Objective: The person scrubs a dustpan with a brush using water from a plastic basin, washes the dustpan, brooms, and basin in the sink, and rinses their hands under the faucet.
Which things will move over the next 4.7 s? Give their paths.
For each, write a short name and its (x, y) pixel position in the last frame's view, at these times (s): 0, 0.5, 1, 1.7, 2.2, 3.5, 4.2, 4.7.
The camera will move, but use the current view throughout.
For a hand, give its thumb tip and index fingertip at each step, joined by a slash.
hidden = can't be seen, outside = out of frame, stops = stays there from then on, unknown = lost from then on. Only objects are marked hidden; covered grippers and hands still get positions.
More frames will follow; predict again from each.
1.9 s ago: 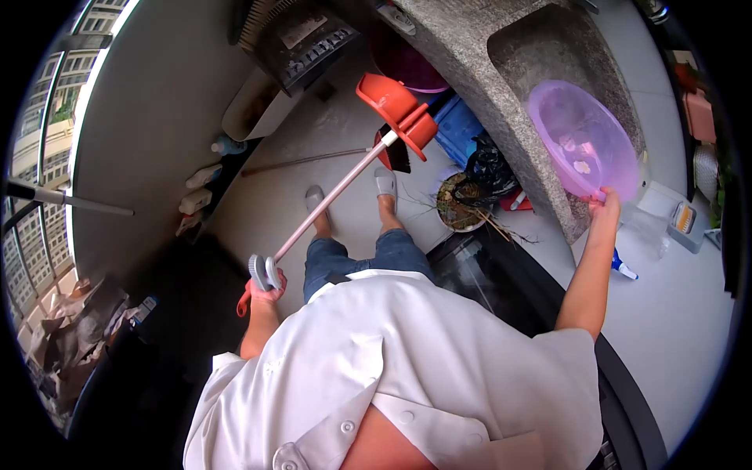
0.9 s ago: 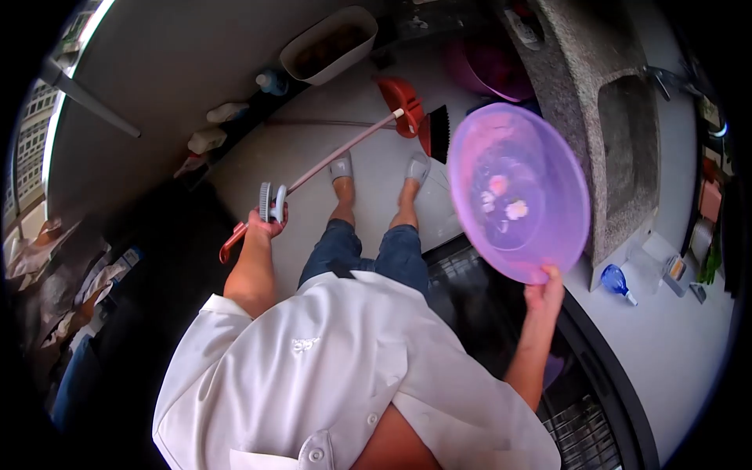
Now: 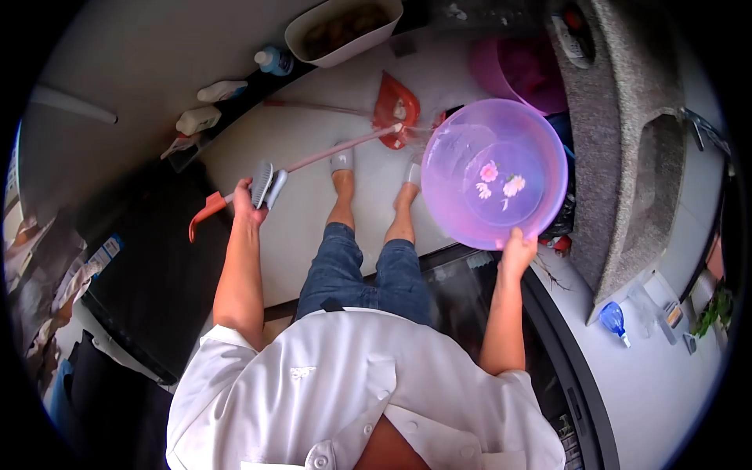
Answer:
red long-handled dustpan: (396, 110) (406, 146) (397, 151) (421, 126) (461, 126) (443, 102) (434, 99) (434, 91)
purple basin with flower print: (495, 174) (638, 221) (643, 194) stops
gray and white scrub brush: (267, 186) (342, 204) (392, 238) (417, 195) (447, 203) (401, 140) (406, 140) (410, 130)
left hand: (249, 177)/(261, 175) (321, 182)/(329, 184) (379, 216)/(374, 220) (415, 212)/(407, 193) (444, 140)/(442, 138) (445, 121)/(433, 128) (441, 115)/(427, 128) (436, 110)/(425, 121)
right hand: (516, 229)/(522, 221) (623, 309)/(623, 294) (643, 238)/(637, 226) (419, 199)/(411, 191) (465, 197)/(447, 193) (398, 139)/(412, 137) (404, 138)/(414, 143) (405, 135)/(419, 125)

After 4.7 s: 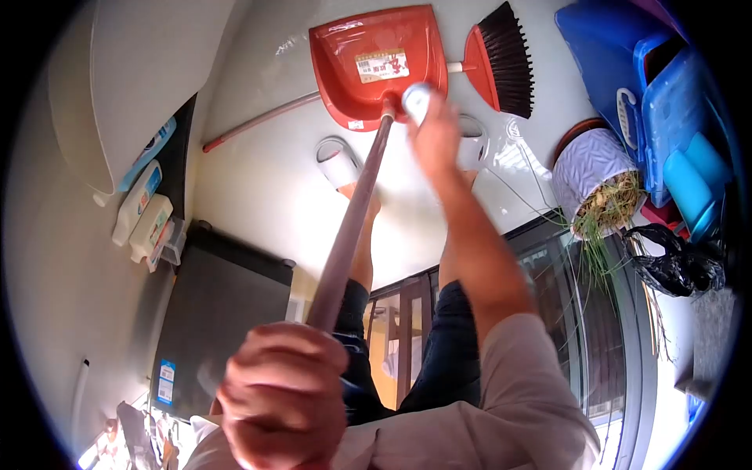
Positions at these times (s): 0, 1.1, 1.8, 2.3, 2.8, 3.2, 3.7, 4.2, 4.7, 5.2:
red long-handled dustpan: (378, 67) (295, 66) (325, 97) (375, 165) outside outside outside (264, 461) (232, 456) outside
gray and white scrub brush: (418, 102) (341, 114) (346, 192) (307, 414) outside hidden hidden hidden hidden hidden
left hand: outside/(322, 437) outside/(299, 426) (142, 444)/(172, 412) (228, 356)/(244, 352) outside/(294, 454) outside outside (268, 458)/(246, 454) (259, 462)/(235, 453) outside
right hand: (413, 114)/(433, 85) (325, 127)/(351, 115) (342, 185)/(343, 182) (313, 420)/(290, 386) outside unknown

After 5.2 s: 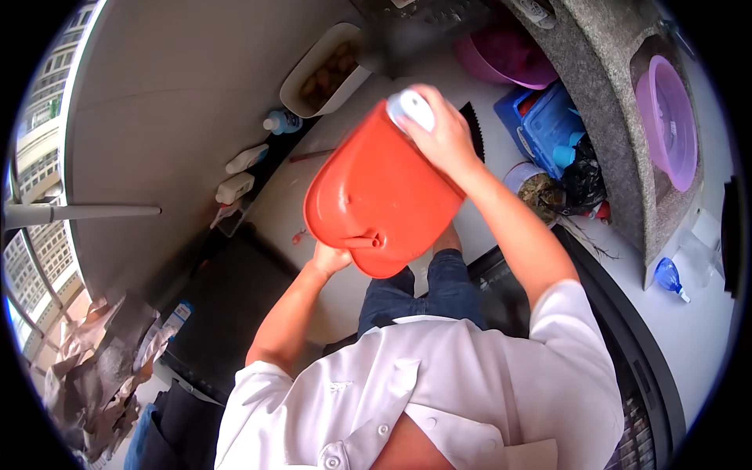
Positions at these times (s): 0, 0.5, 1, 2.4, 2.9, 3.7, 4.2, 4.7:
red long-handled dustpan: (378, 194) (365, 188) (336, 181) (362, 176) (356, 167) (428, 140) (408, 149) (408, 149)
purple basin with flower print: (667, 122) (667, 122) (667, 122) (667, 122) (667, 122) (667, 122) (667, 122) (673, 143)
gray and white scrub brush: (410, 112) (426, 149) (442, 114) (403, 166) (500, 191) (532, 201) (527, 172) (570, 111)
left hand: (365, 240)/(361, 215) (354, 241)/(351, 220) (336, 229)/(341, 223) (333, 203)/(329, 222) (353, 199)/(347, 202) (419, 217)/(409, 198) (535, 171)/(531, 158) (587, 125)/(559, 94)
right hand: (406, 123)/(416, 95) (420, 156)/(427, 126) (443, 96)/(442, 88) (397, 176)/(414, 158) (503, 180)/(503, 178) (545, 199)/(535, 187) (673, 196)/(666, 199) (677, 190)/(676, 186)

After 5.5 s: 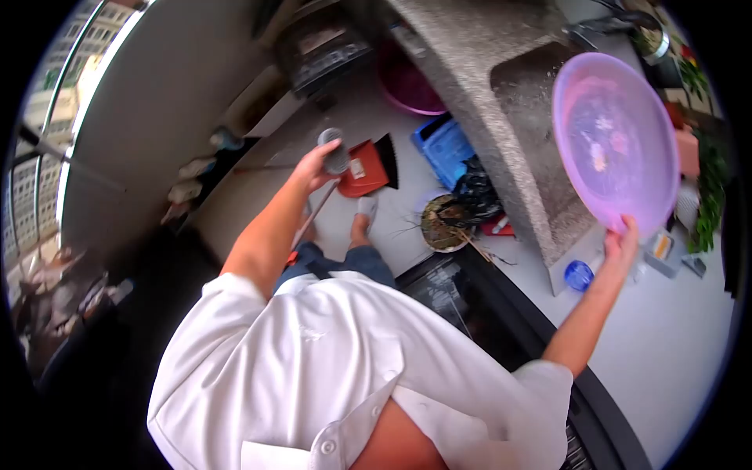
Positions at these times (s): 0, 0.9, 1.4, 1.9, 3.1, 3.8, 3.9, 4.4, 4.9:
purple basin with flower print: (616, 143) (412, 160) (334, 163) (503, 146) (566, 165) (528, 193) (481, 198) (367, 202) (388, 182)
gray and white scrub brush: (334, 152) (350, 176) (309, 186) (322, 111) hidden (457, 10) stops
red broom with black bristles: (387, 161) (387, 161) (387, 161) (387, 161) (387, 161) (387, 161) (387, 161) (385, 161) (362, 166)
left hand: (336, 140)/(339, 143) (358, 162)/(358, 166) (299, 174)/(310, 179) (330, 105)/(314, 105) (314, 154)/(308, 151) (276, 190)/(272, 191) (279, 186)/(276, 187) (294, 165)/(295, 157) (273, 173)/(278, 171)
right hand: (620, 215)/(624, 209) (464, 223)/(481, 196) (387, 205)/(402, 176) (503, 243)/(524, 235) (579, 207)/(578, 204) (515, 284)/(527, 271) (478, 290)/(482, 277) (389, 246)/(395, 243) (416, 208)/(424, 200)

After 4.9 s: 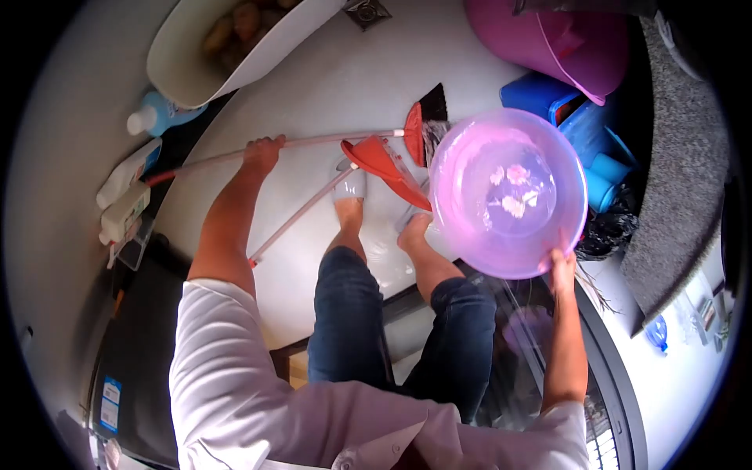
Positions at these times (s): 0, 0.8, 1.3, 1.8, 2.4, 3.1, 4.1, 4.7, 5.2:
purple basin with flower print: (509, 193) (537, 121) (482, 123) (566, 136) (601, 154) hidden hidden (546, 184) (530, 150)
red broom with black bristles: (423, 127) (404, 143) (406, 126) (404, 124) (406, 120) (510, 119) (472, 136) (394, 106) (379, 110)
left hand: (271, 151)/(278, 144) (276, 198)/(265, 198) (295, 206)/(285, 208) (290, 195)/(280, 196) (277, 263)/(265, 263) (342, 277)/(319, 286) (316, 287)/(284, 288) (253, 258)/(240, 265) (252, 255)/(244, 260)
right hand: (553, 251)/(556, 232) (594, 193)/(599, 170) (553, 182)/(576, 140) (619, 211)/(643, 181) (642, 248)/(651, 237) unknown

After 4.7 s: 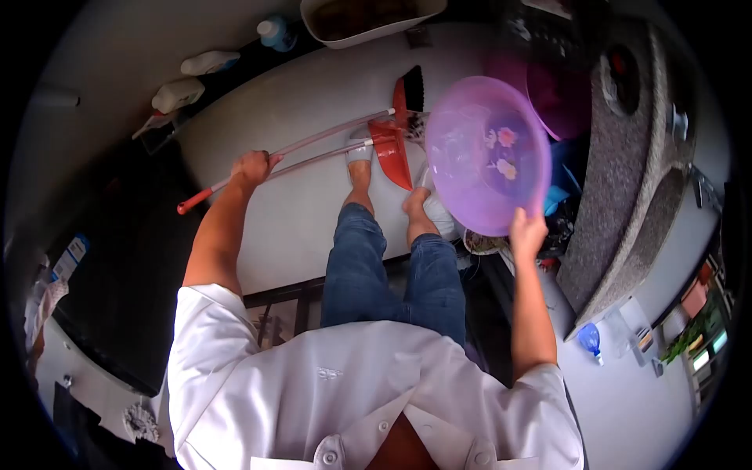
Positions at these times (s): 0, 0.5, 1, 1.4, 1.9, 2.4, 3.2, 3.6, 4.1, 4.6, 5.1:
purple basin with flower print: (488, 156) (481, 136) (534, 168) (541, 174) (542, 182) (547, 191) (583, 208) (651, 270) (635, 236) (624, 232) (647, 261)
red broom with black bristles: (407, 100) (387, 101) (376, 95) (379, 91) (314, 77) (350, 81) (366, 85) (427, 107) (496, 138) (514, 141) (486, 151)
left hand: (282, 156)/(264, 165) (276, 161)/(263, 167) (268, 166)/(257, 173) (272, 164)/(258, 174) (195, 193)/(183, 204) (217, 196)/(206, 210) (241, 231)/(227, 245) (261, 279)/(241, 292) (295, 292)/(270, 304) (309, 301)/(281, 315) (246, 268)/(214, 272)
right hand: (524, 213)/(542, 192) (520, 177)/(540, 152) (557, 212)/(573, 206) (564, 221)/(574, 220) (565, 230)/(575, 229) (562, 245)/(568, 245) (586, 285)/(598, 278) (627, 330)/(628, 325) (631, 268)/(636, 273) (614, 271)/(613, 267) (633, 330)/(634, 317)

